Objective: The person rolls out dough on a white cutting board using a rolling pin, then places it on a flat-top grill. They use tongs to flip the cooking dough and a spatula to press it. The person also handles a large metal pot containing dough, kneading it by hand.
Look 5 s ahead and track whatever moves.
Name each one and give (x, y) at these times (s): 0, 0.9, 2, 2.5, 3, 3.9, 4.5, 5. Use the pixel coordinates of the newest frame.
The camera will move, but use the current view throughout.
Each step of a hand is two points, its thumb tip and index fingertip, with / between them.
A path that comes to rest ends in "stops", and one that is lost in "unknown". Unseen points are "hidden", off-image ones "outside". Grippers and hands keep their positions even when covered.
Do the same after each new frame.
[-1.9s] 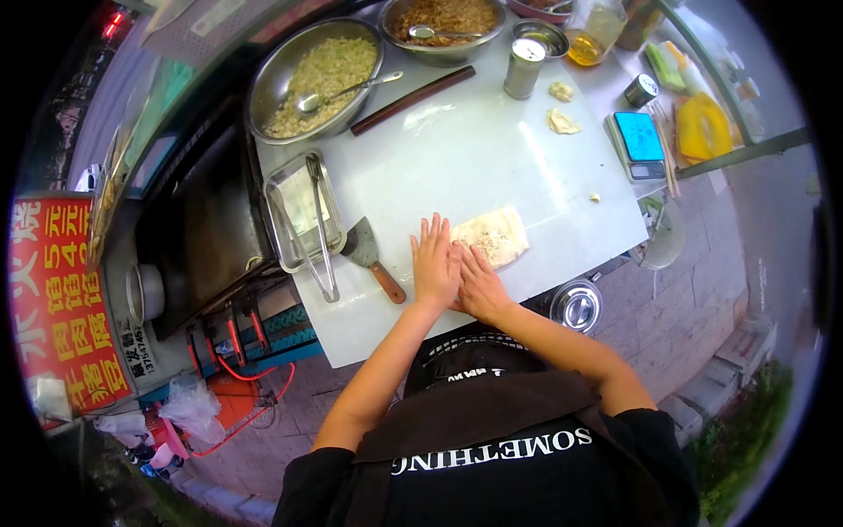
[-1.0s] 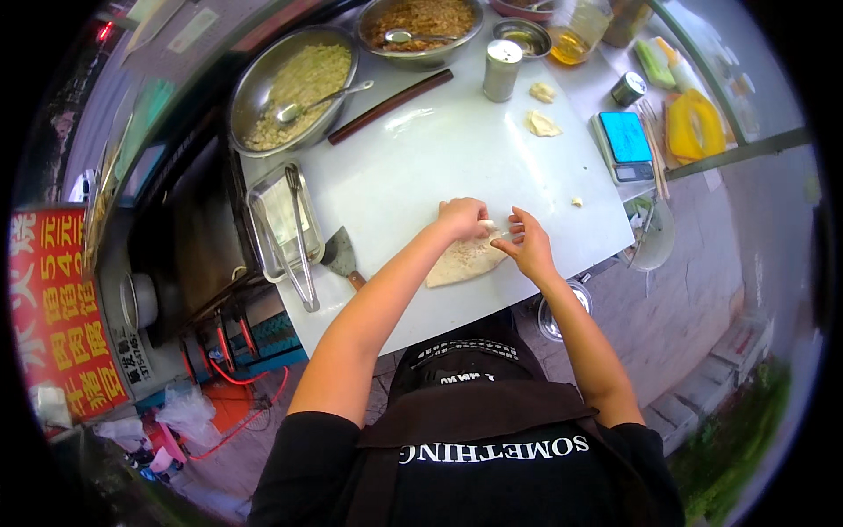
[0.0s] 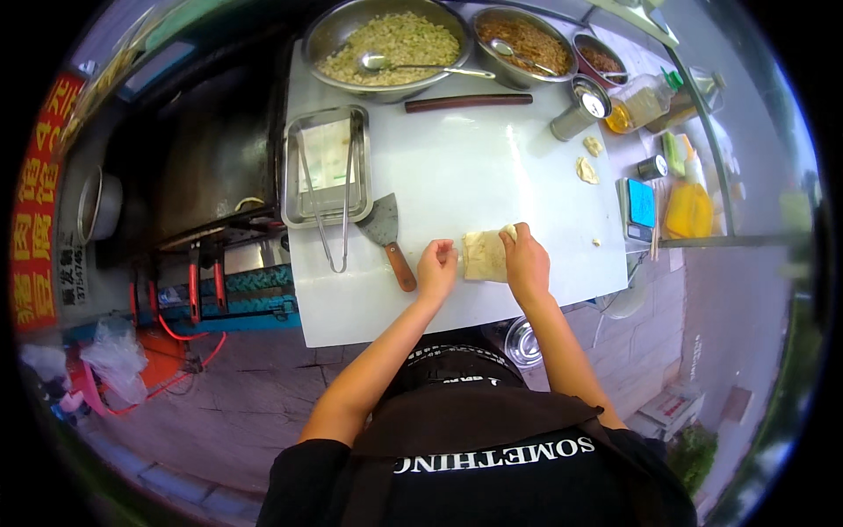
raw stuffed dough sheet: (489, 256) (487, 233) (499, 219) (486, 226) (489, 226) (490, 226) (496, 226) (503, 224)
left hand: (453, 250)/(449, 244) (469, 218)/(456, 220) (446, 203)/(433, 208) (451, 213)/(433, 215) (498, 276)/(494, 240) (518, 269)/(517, 234) (463, 249)/(465, 214) (493, 239)/(500, 205)
right hand: (504, 234)/(516, 237) (513, 207)/(517, 214) (551, 191)/(550, 201) (520, 208)/(534, 201) (465, 212)/(471, 178) (498, 175)/(501, 152) (457, 281)/(460, 239) (475, 284)/(481, 246)

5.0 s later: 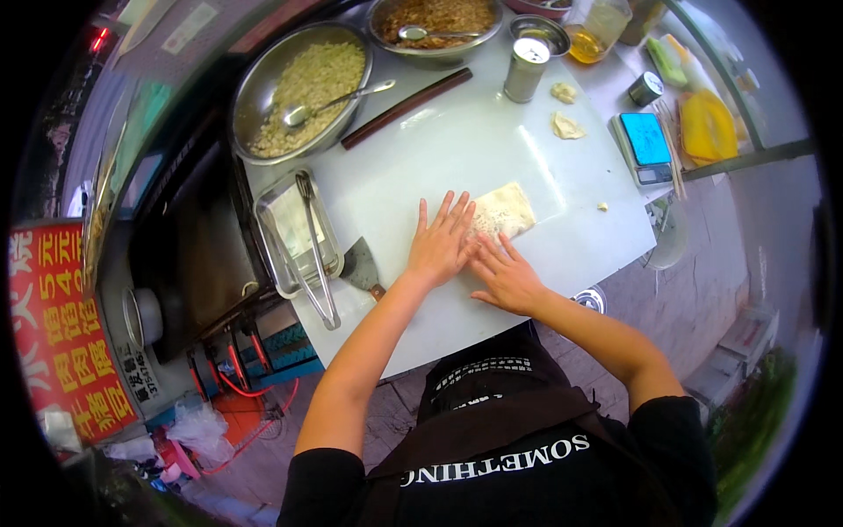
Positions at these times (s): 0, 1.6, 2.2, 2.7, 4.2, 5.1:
raw stuffed dough sheet: (485, 223) (470, 229) (421, 244) (204, 281) stops
left hand: (478, 243)/(474, 205) (448, 242)/(434, 233) (403, 258)/(397, 240) (221, 297)/(225, 284) (205, 277)/(194, 253) (216, 322)/(216, 299)
right hand: (474, 294)/(470, 253) (495, 196)/(508, 193) (412, 195)/(422, 189) (181, 251)/(189, 238) (216, 275)/(198, 249) (226, 307)/(219, 296)

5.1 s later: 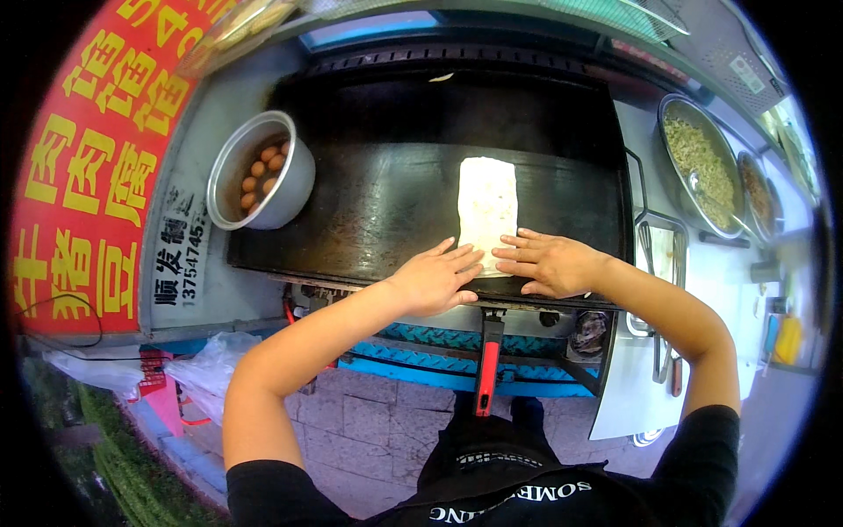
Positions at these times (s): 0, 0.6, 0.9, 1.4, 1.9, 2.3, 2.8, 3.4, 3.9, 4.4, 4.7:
small dough scrap: (763, 290) (763, 290) (763, 290) (763, 290) (763, 290) (763, 290) (763, 290) (763, 290) (758, 278) (762, 308) (762, 308)
left hand: (472, 294)/(482, 261) (469, 279)/(473, 244) (463, 292)/(476, 263) (477, 271)/(475, 226) (482, 198)/(475, 161) (412, 235)/(407, 194) (464, 365)/(475, 349) (648, 382)/(654, 371) (698, 407)/(704, 397) (640, 479)/(639, 469) (581, 509)/(579, 498)
right hand: (525, 290)/(507, 264) (531, 288)/(508, 251) (521, 298)/(500, 271) (526, 276)/(507, 232) (509, 210)/(499, 164) (624, 257)/(636, 200) (667, 407)/(684, 392) (734, 343)/(744, 334) (745, 279)/(748, 274) (738, 311)/(752, 297) (650, 352)/(679, 312)

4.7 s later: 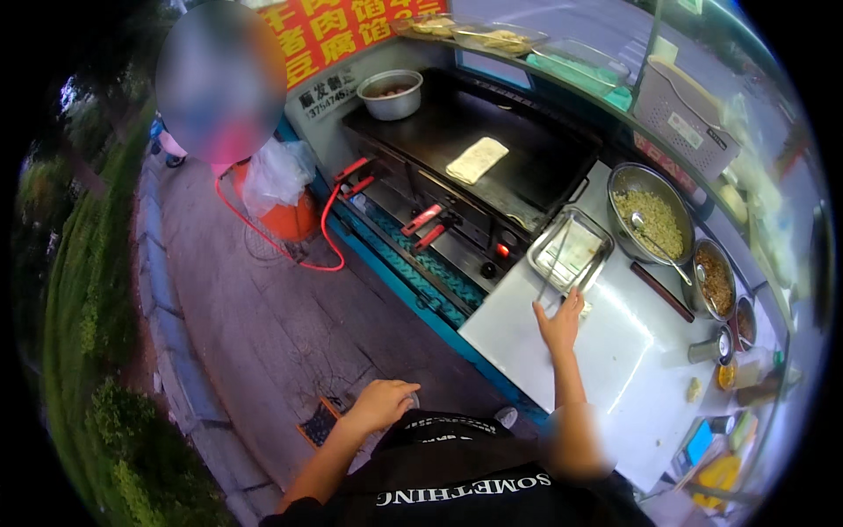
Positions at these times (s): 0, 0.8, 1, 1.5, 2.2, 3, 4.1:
metal tongs: (566, 263) (583, 259) (573, 257) (527, 276) (399, 288) (440, 245) (592, 49)
grill drawer with red handle: (450, 200) (450, 200) (451, 201) (440, 207) (386, 247) (405, 232) (426, 224)
browned flatbread: hidden hidden hidden (438, 191) (391, 248) (433, 206) (571, 66)
left hand: (408, 401)/(415, 388) (387, 285)/(386, 268) (415, 236)/(410, 239) (407, 258)/(413, 253) (318, 347)/(327, 339) (329, 327)/(336, 319) (356, 309)/(359, 301)
right hand: (542, 308)/(579, 290) (550, 308)/(561, 300) (546, 294)/(547, 291) (519, 323)/(518, 318) (413, 324)/(418, 317) (459, 290)/(456, 284) (599, 46)/(608, 55)

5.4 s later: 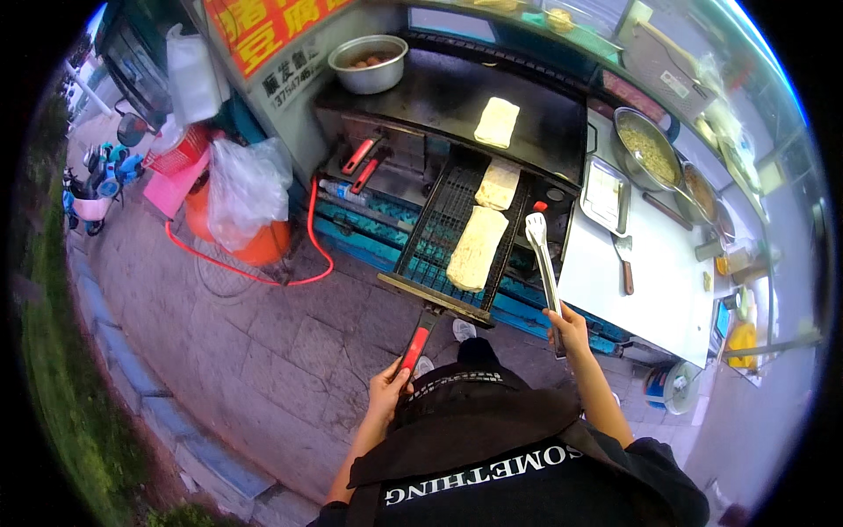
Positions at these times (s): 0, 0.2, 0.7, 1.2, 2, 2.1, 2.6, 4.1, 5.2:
metal tongs: (545, 277) (536, 257) (516, 231) (491, 221) (525, 287) (522, 307) (507, 295) (610, 214) (604, 211)
grill drawer with red handle: (461, 231) (459, 230) (462, 230) (460, 231) (462, 235) (459, 235) (457, 232) (484, 176) (491, 173)
pale half-baked flatbread: (498, 184) (498, 184) (498, 184) (496, 184) (457, 175) (457, 175) (457, 175) hidden hidden
left hand: (407, 368)/(406, 355) (406, 367)/(406, 355) (406, 369)/(405, 357) (407, 369)/(405, 357) (409, 370)/(407, 357) (408, 369)/(406, 356) (405, 369)/(403, 357) (458, 222)/(456, 219) (512, 134)/(506, 115)
right hand: (549, 313)/(550, 300) (534, 296)/(544, 278) (510, 273)/(537, 251) (475, 246)/(506, 228) (534, 330)/(533, 312) (539, 348)/(535, 331) (524, 329)/(517, 312) (589, 242)/(616, 232) (580, 314)/(584, 305)

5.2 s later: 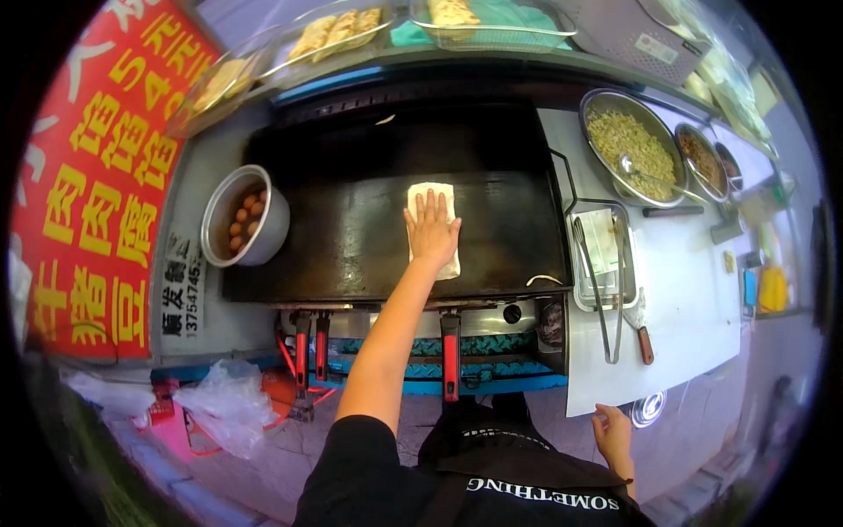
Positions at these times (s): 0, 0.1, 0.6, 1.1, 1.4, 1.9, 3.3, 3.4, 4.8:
raw stuffed dough sheet: (432, 231) (434, 228) (453, 175) (494, 171) (494, 171) (494, 171) (494, 171) (494, 171) hidden
round steel pot lid: (647, 406) (647, 406) (647, 406) (647, 406) (647, 406) (647, 406) (706, 412) (713, 400) hidden
left hand: (460, 218)/(442, 192) (460, 217)/(442, 191) (466, 158)/(451, 138) (575, 234)/(580, 202) (623, 416)/(638, 410) (648, 447)/(655, 441) (682, 364)/(687, 342) (682, 365)/(687, 343) (629, 416)/(614, 415)
right hand: (596, 420)/(600, 407) (593, 422)/(596, 409) (575, 436)/(581, 424) (548, 490)/(552, 485) (537, 524)/(535, 524) (615, 471)/(613, 471) (700, 422)/(698, 422) (708, 415)/(706, 413) (634, 398)/(639, 378)

